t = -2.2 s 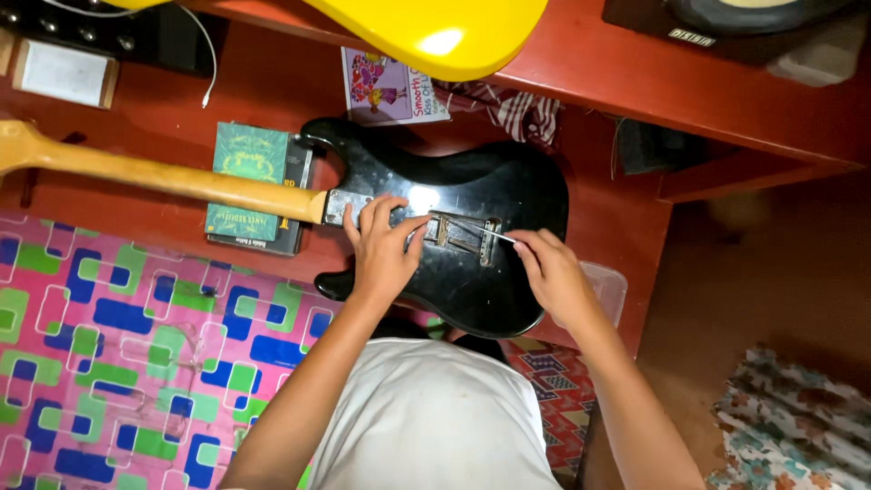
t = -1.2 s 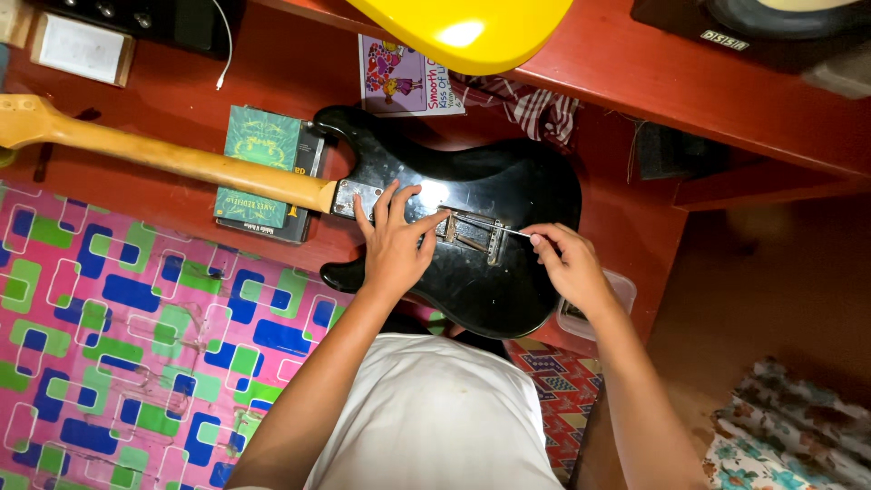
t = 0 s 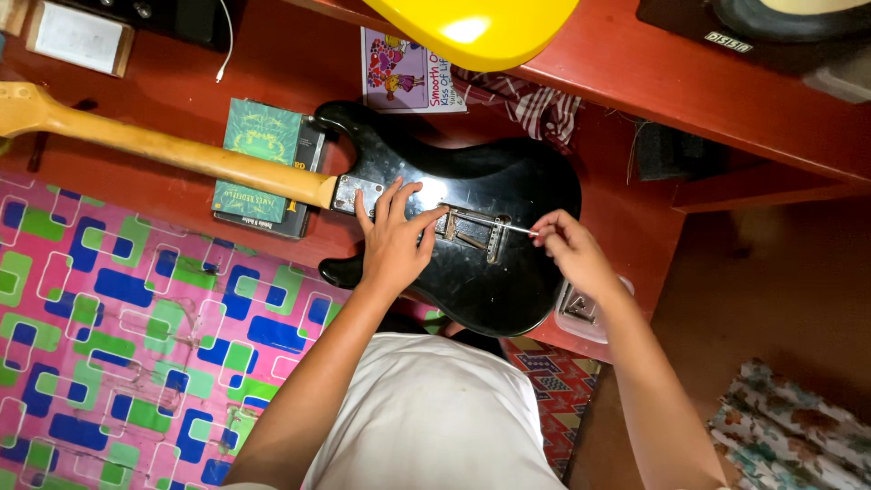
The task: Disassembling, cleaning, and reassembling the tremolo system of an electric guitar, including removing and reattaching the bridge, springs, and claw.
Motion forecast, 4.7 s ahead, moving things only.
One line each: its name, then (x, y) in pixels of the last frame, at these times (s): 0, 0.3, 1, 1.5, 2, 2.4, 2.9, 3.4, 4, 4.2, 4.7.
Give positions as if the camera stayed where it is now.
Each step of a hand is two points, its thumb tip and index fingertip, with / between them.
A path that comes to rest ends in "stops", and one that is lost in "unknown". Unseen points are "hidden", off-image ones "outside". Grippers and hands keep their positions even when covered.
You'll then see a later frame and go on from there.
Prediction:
left hand: (433, 224)/(444, 214) (433, 222)/(445, 213) (447, 230)/(451, 213) (438, 232)/(446, 210) (438, 233)/(437, 218) (439, 240)/(446, 219) (438, 241)/(443, 220) (439, 236)/(446, 217) (445, 238)/(449, 225) (437, 239)/(444, 234) (435, 227)/(437, 217)
right hand: (548, 237)/(535, 229) (532, 245)/(532, 229) (543, 245)/(534, 224) (544, 232)/(547, 205) (540, 230)/(548, 199) (541, 234)/(546, 202) (541, 237)/(547, 205) (543, 241)/(547, 208) (557, 258)/(570, 223) (559, 257)/(572, 222) (560, 251)/(571, 226)

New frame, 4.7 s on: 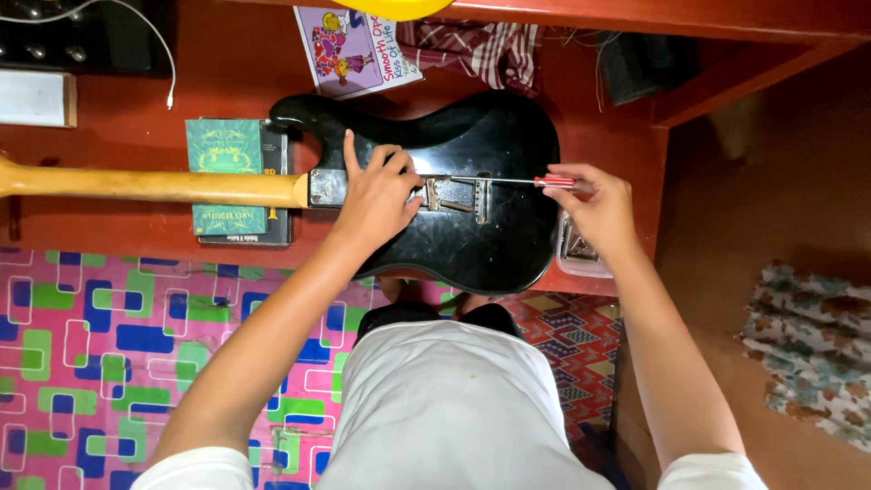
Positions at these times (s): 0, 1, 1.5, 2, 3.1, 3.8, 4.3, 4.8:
red-handled screwdriver: (514, 181) (513, 166) (486, 192) (490, 199) (498, 186) stops
right hand: (548, 192)/(552, 164) (516, 204)/(528, 194) (516, 221)/(514, 208) (531, 203)/(518, 198) (531, 191)/(533, 174) (522, 203)/(524, 189) (528, 194)/(522, 181) (524, 190)/(520, 177)

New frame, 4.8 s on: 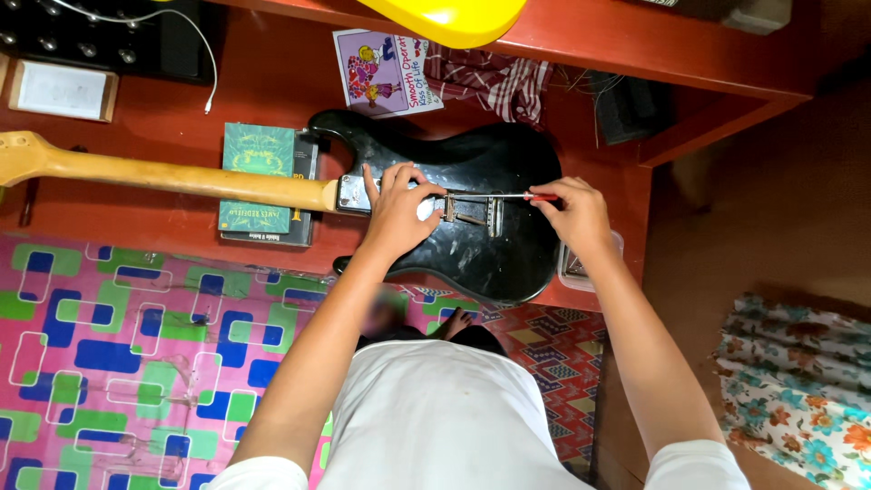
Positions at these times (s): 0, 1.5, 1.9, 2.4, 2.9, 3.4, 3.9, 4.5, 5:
red-handled screwdriver: (509, 196) (514, 209) (448, 265) (567, 266) (561, 264) (538, 255) (495, 261) (432, 184) (387, 210)
metal tremolo spring: hidden hidden hidden hidden hidden (581, 266) (540, 239) (486, 196) (465, 206)
left hand: (440, 216)/(442, 196) (459, 208)/(461, 188) (464, 266)/(486, 266) (559, 285)/(570, 278) (556, 282)/(571, 271) (578, 272)/(574, 259) (534, 254)/(531, 248) (479, 189)/(471, 180) (417, 215)/(418, 207)
right hand: (533, 204)/(530, 192) (516, 242)/(529, 229) (563, 290)/(565, 283) (579, 276)/(582, 274) (572, 277)/(578, 273) (591, 283)/(584, 270) (547, 244)/(549, 228) (498, 209)/(487, 189) (485, 210)/(479, 204)

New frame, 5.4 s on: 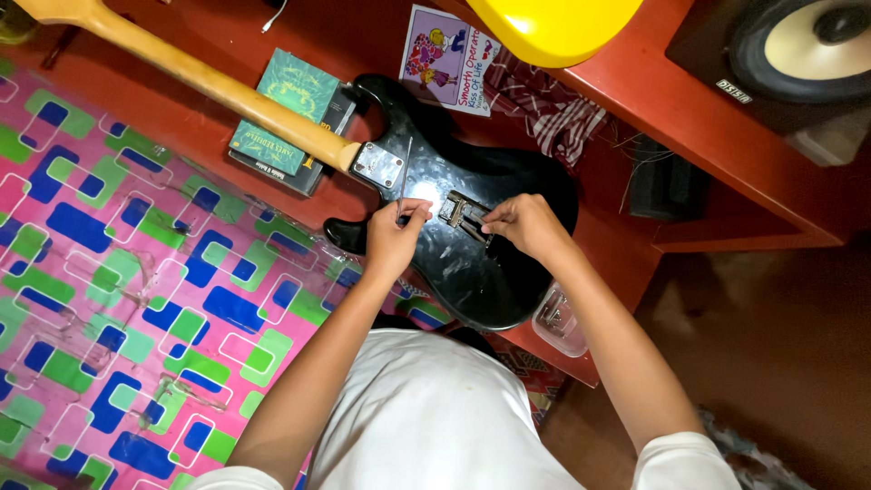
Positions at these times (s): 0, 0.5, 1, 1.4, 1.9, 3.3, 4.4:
red-handled screwdriver: (401, 191) (407, 190) (412, 192) (413, 193) (415, 194) (470, 185) (472, 210)
left hand: (427, 208)/(431, 204) (428, 208)/(433, 206) (430, 208)/(434, 209) (430, 209)/(434, 210) (431, 210)/(434, 211) (468, 203)/(470, 199) (464, 223)/(473, 219)
right hand: (488, 232)/(485, 225) (484, 233)/(481, 225) (483, 230)/(478, 225) (485, 229)/(480, 219) (477, 227)/(475, 221) (479, 225)/(479, 221) (504, 250)/(499, 242)

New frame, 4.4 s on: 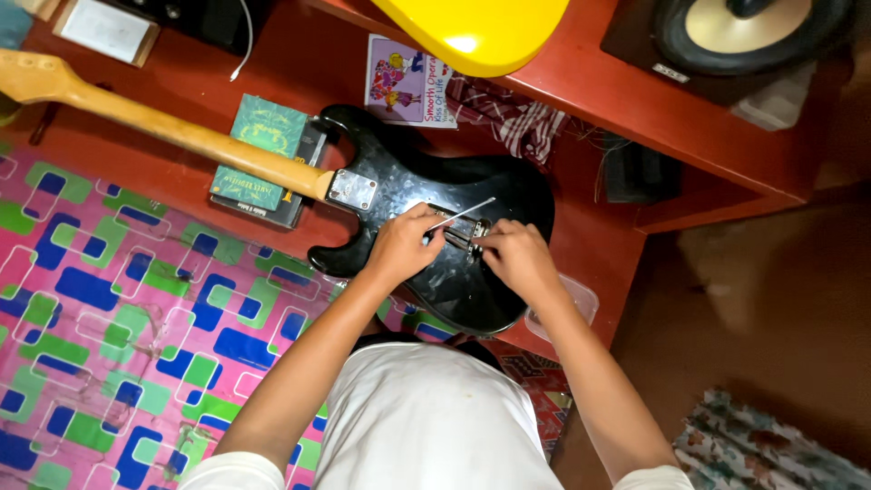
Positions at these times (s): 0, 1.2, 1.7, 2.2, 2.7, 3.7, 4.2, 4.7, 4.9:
red-handled screwdriver: (446, 220) (543, 282) (501, 268) (448, 203) (438, 199) (450, 212) stops
metal tremolo spring: hidden (546, 311) (534, 284) (465, 222) (462, 216) (465, 221) stops
left hand: (440, 235)/(449, 230) (542, 294)/(545, 291) (524, 297)/(526, 285) (459, 222)/(464, 213) (444, 215)/(449, 210) (446, 223)/(448, 223) stops
right hand: (484, 256)/(478, 248) (546, 317)/(546, 312) (547, 289)/(547, 274) (464, 233)/(463, 221) (479, 215)/(472, 206) (483, 222)/(490, 212) (488, 227)/(493, 221) (500, 221)/(506, 218) (500, 219)/(508, 218)

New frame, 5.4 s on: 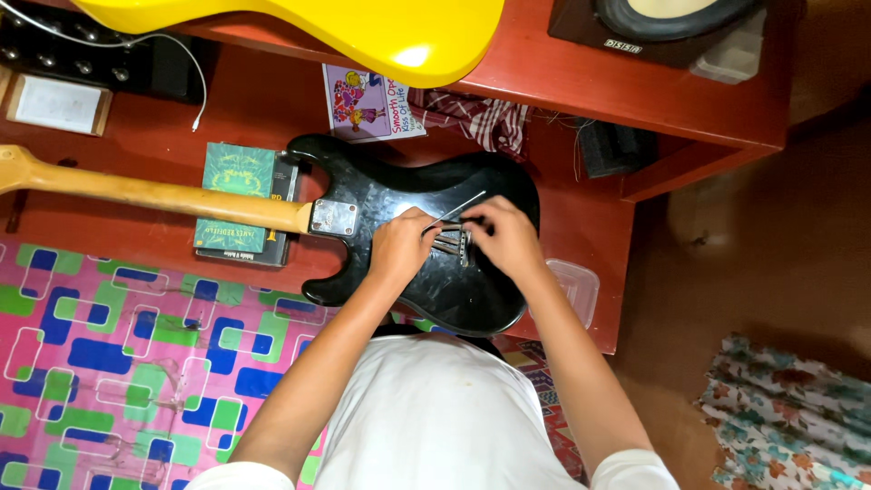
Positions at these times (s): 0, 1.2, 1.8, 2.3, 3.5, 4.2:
red-handled screwdriver: (438, 222) (404, 197) (407, 198) (407, 196) (397, 266) (464, 278)
left hand: (436, 233)/(439, 231) (417, 214)/(419, 208) (417, 214)/(420, 209) (417, 215)/(420, 210) (406, 272)/(411, 266) (445, 272)/(442, 268)
right hand: (469, 228)/(467, 216) (453, 234)/(451, 229) (482, 242)/(470, 232) (485, 249)/(470, 236) (414, 304)/(428, 279) (479, 295)/(476, 282)

